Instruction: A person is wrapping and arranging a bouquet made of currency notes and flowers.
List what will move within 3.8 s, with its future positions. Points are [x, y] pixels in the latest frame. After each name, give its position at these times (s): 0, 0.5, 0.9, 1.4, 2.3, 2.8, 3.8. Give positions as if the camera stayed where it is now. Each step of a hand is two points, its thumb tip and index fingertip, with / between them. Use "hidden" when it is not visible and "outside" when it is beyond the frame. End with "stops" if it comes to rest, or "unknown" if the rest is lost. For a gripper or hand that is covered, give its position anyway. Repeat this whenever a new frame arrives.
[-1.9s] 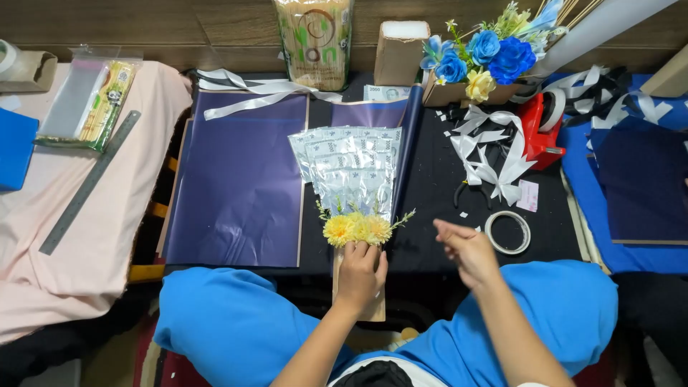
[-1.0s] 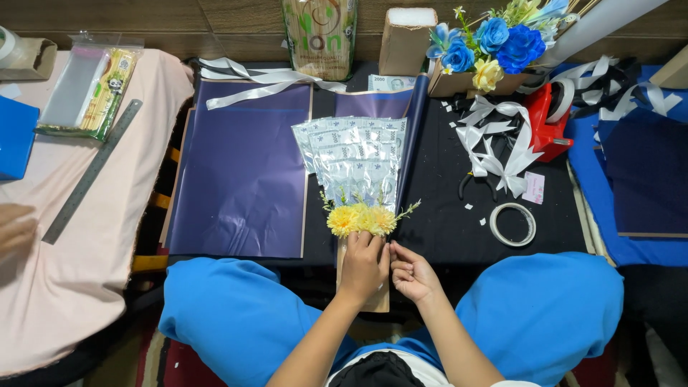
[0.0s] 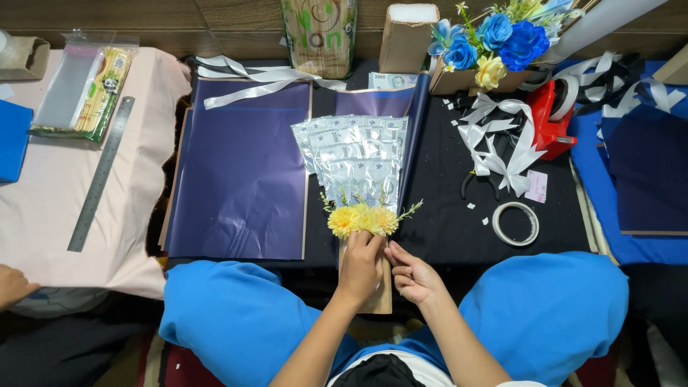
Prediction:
left hand: [383, 248]/[384, 247] [395, 250]/[384, 252] [395, 252]/[384, 252] [385, 247]/[382, 252] [384, 248]/[380, 255] [382, 249]/[386, 249] [378, 266]/[392, 246]

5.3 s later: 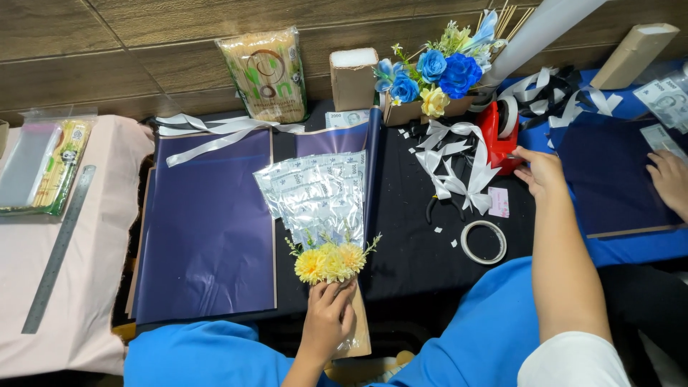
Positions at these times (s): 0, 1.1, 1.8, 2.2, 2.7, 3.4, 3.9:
right hand: [520, 148]/[516, 151] [509, 168]/[508, 175] [388, 300]/[387, 290] [375, 296]/[373, 289] [370, 296]/[371, 289] [363, 298]/[369, 291] [355, 302]/[363, 292]

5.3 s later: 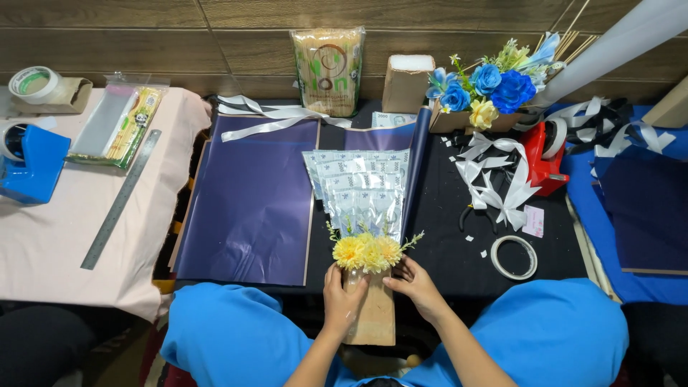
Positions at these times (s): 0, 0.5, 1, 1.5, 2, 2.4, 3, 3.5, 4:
left hand: [367, 279]/[345, 261] [374, 285]/[343, 255] [364, 276]/[352, 270] [360, 277]/[344, 278] [361, 278]/[343, 284] [362, 280]/[348, 288] [358, 298]/[349, 289] [353, 297]/[344, 289] [349, 297]/[340, 288]
right hand: [386, 283]/[389, 257] [390, 291]/[394, 251] [386, 288]/[390, 261] [383, 282]/[397, 265] [381, 290]/[400, 270] [381, 294]/[399, 272] [388, 300]/[403, 273] [567, 175]/[564, 166] [554, 166]/[550, 166]

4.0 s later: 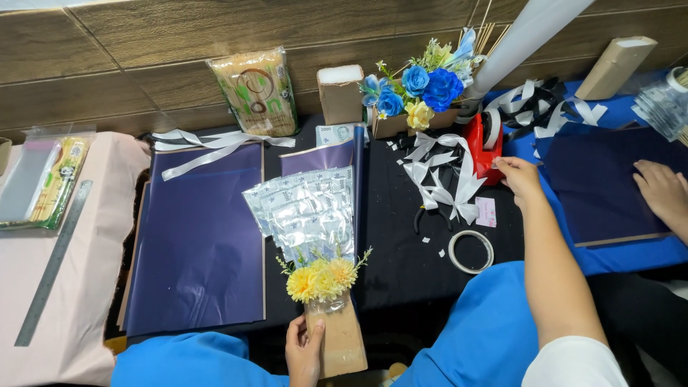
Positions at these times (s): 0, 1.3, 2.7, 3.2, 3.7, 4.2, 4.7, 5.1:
banknote bouquet with yellow flowers: [316, 245] [318, 245] [288, 230] [289, 228] [295, 231] [299, 230] [339, 246] [335, 248]
left hand: [320, 326]/[311, 318] [322, 325]/[314, 317] [273, 330]/[257, 319] [278, 332]/[259, 320] [284, 331]/[261, 315] [306, 325]/[292, 305] [338, 329]/[327, 318] [287, 317]/[275, 311]
right hand: [498, 160]/[495, 160] [492, 178]/[492, 186] [265, 325]/[260, 317] [272, 323]/[268, 313] [283, 326]/[267, 315] [351, 317]/[359, 301] [360, 329]/[378, 297] [358, 322]/[384, 301]

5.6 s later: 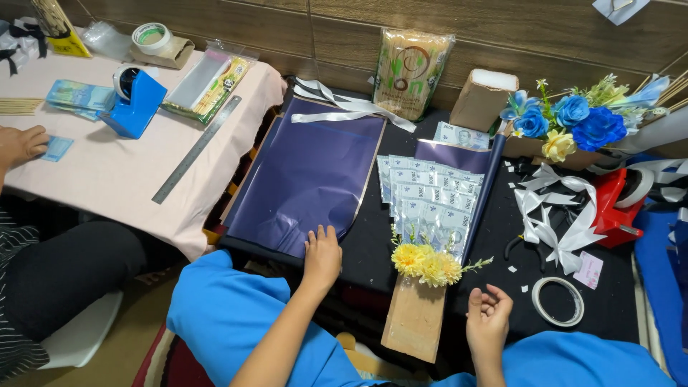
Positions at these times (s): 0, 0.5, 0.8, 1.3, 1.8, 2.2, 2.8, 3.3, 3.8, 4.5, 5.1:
navy wrapping paper sheet: [308, 175] [327, 157] [318, 158] [322, 199] [335, 197] [351, 205] [331, 225] [318, 168] [322, 184] [313, 197] [329, 192]
left hand: [334, 253]/[330, 238] [295, 173]/[302, 162] [294, 178]/[310, 162] [325, 272]/[329, 256] [276, 241]/[287, 244] [330, 264]/[336, 249] [292, 250]/[299, 228] [244, 240]/[237, 206] [259, 247]/[254, 236] [252, 236]/[247, 237] [331, 240]/[330, 231]
right hand: [475, 293]/[490, 289] [453, 286]/[459, 275] [397, 287]/[396, 270] [351, 256]/[355, 242] [343, 263]/[354, 249] [350, 260]/[363, 235] [355, 245]/[349, 228] [345, 207]/[369, 180] [342, 224]/[375, 213] [351, 250]/[354, 237] [349, 256]/[349, 245]

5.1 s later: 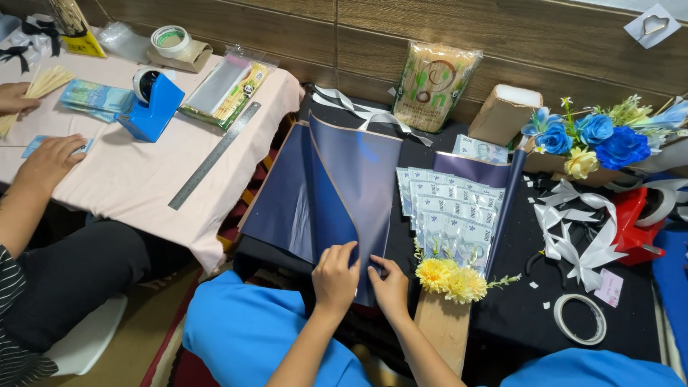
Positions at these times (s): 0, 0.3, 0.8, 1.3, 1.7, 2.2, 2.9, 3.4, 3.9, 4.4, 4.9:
banknote bouquet with yellow flowers: [454, 245] [454, 245] [454, 245] [454, 245] [454, 245] [454, 245] [458, 248] [490, 245] [552, 250] [508, 246] [448, 249]
navy wrapping paper sheet: [351, 204] [352, 207] [353, 211] [354, 213] [357, 214] [359, 211] [364, 207] [383, 206] [410, 238] [416, 241] [399, 235]
left hand: [356, 254]/[356, 245] [369, 267]/[367, 262] [374, 290]/[368, 266] [332, 262]/[313, 258] [350, 260]/[327, 251] [346, 260]/[325, 244] [351, 258]/[338, 243] [366, 259]/[355, 238] [389, 275]/[386, 261] [411, 293]/[402, 280] [404, 288]/[383, 271]
right hand: [370, 270]/[370, 259] [378, 259]/[370, 276] [376, 269]/[374, 266] [374, 274]/[380, 254] [374, 279]/[377, 257] [453, 316]/[464, 303] [452, 329]/[466, 320] [476, 344]/[495, 328] [515, 356]/[531, 338] [494, 347]/[502, 329] [449, 331]/[452, 316]

